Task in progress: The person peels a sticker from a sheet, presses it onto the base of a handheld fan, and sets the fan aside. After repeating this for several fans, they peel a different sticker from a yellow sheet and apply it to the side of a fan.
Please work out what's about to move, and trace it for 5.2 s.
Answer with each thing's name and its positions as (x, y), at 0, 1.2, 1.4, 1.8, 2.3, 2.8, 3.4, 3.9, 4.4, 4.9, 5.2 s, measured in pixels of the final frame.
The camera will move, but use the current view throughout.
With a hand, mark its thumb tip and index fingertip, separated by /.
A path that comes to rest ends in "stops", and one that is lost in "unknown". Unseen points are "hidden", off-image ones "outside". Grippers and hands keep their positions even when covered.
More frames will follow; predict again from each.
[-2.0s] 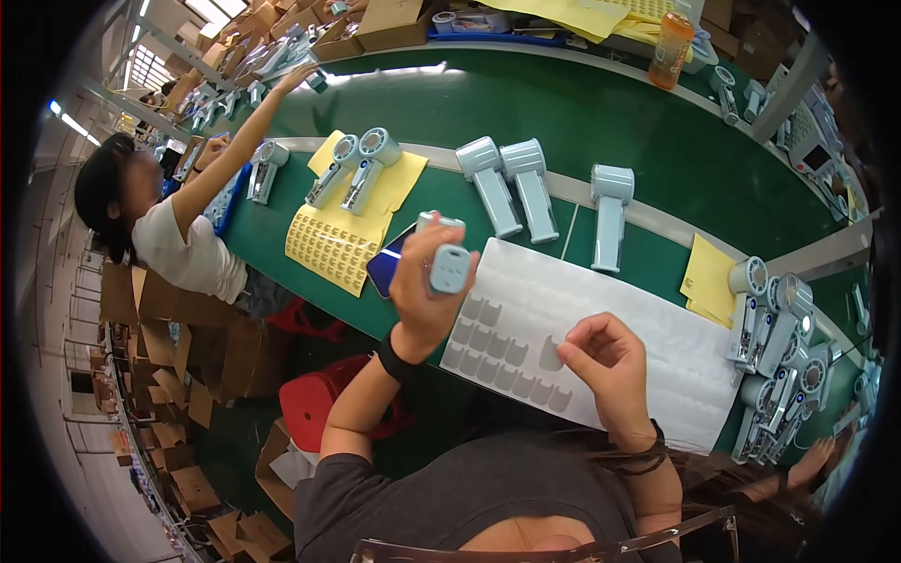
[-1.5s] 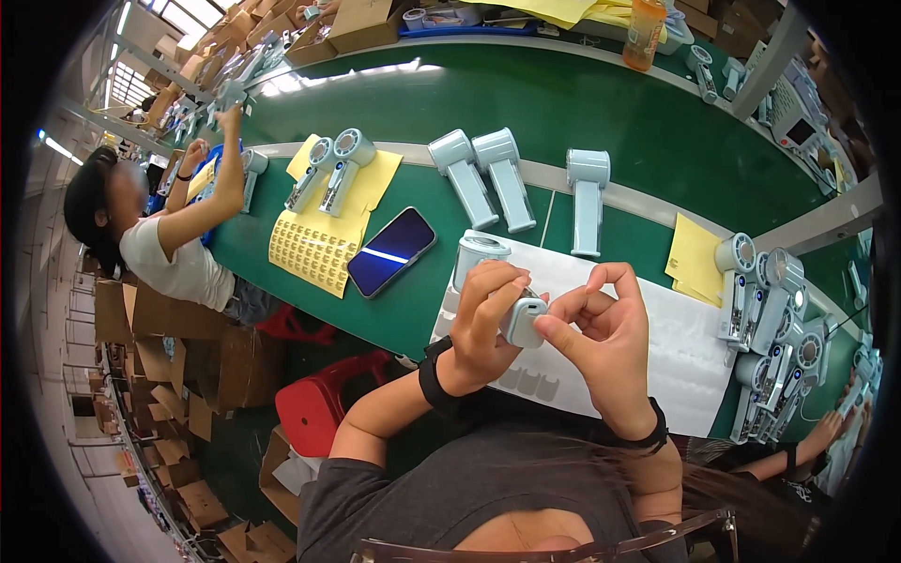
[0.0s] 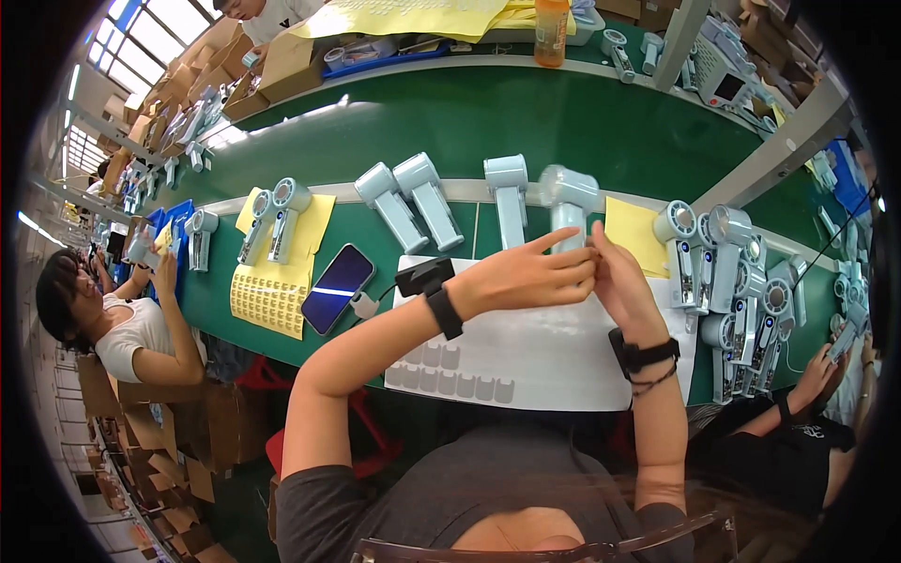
light blue handheld fan: (680, 251) (680, 251) (680, 251) (676, 244) (678, 247) (663, 252) stops
yellow sticker sheets: (636, 234) (636, 234) (636, 234) (630, 235) (633, 233) (520, 316) (526, 327) (513, 328) stops
small printed label sticker: hidden hidden hidden hidden hidden (558, 291) (558, 291) (558, 291) (558, 291) (556, 298) (557, 270)
left hand: (562, 277)/(588, 275) (502, 232)/(508, 187) (580, 271)/(585, 233) (618, 231)/(596, 224) (625, 245)/(614, 238) (472, 345)/(469, 339) (488, 372)/(461, 339) (537, 380)/(546, 330) (539, 378)/(547, 335) (539, 372)/(556, 333) (542, 379)/(564, 329)
right hand: (595, 227)/(574, 241) (680, 268)/(683, 256) (670, 271)/(677, 254) (667, 268)/(689, 251) (667, 269)/(689, 257) (660, 272)/(681, 259) (569, 346)/(572, 340) (565, 347)/(569, 343) (577, 308)/(583, 301) (565, 301)/(571, 295) (566, 277)/(573, 273)

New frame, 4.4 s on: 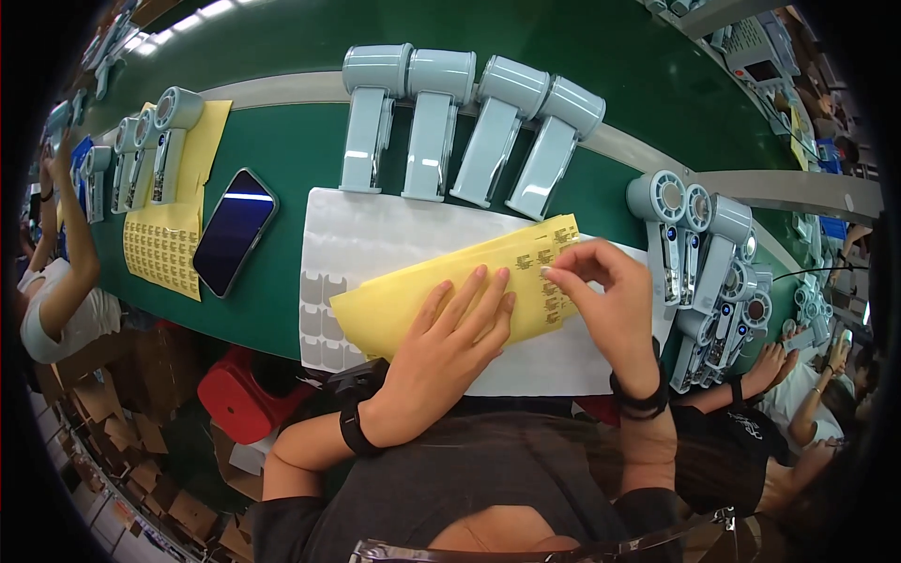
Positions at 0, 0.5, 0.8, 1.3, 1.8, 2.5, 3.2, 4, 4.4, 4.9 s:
small printed label sticker: (524, 262) (526, 261) (541, 236) (539, 203) stops
small printed label sticker: hidden hidden hidden (544, 259) (544, 259) (544, 259) (544, 259) (543, 259) (549, 277) (477, 190)
left hand: (491, 350)/(507, 304) (492, 346)/(519, 304) (494, 352)/(530, 300) unknown
right hand: (550, 276)/(559, 269) (535, 262)/(544, 256) (548, 243)/(558, 238) (549, 206)/(560, 207) (554, 219)/(559, 223) (557, 203)/(565, 199) (554, 252)/(561, 250) (557, 261)/(563, 256) (566, 277)/(576, 274) (493, 193)/(509, 196)

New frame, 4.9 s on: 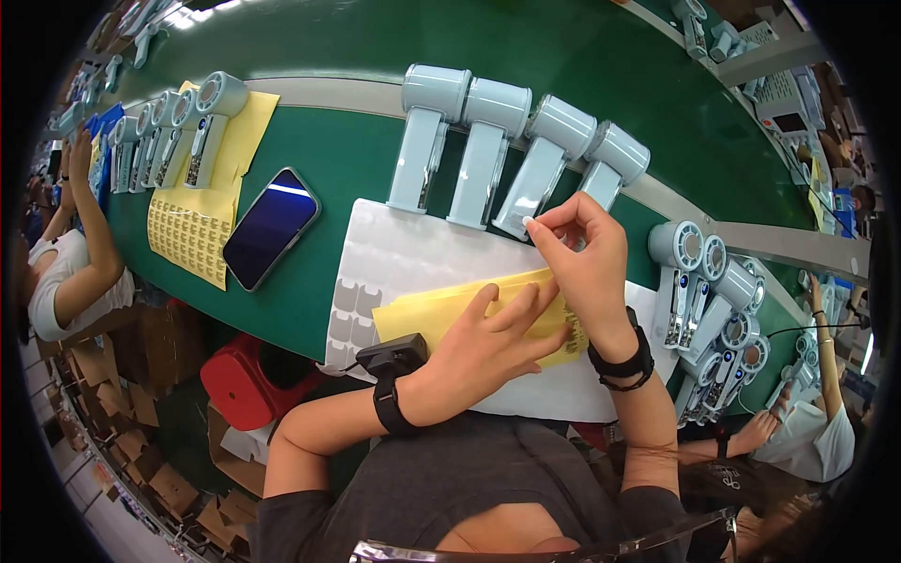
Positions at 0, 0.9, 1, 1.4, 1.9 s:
small printed label sticker: (518, 221) (531, 228) (535, 226) stops
left hand: (531, 363)/(560, 326) (528, 363)/(557, 322) (528, 355)/(548, 312) (512, 286)/(517, 243) (528, 316)/(544, 275)
right hand: (531, 225)/(546, 230) (546, 251)/(543, 242) (546, 249)/(544, 240) (558, 232)/(562, 224) (601, 311)/(607, 301)

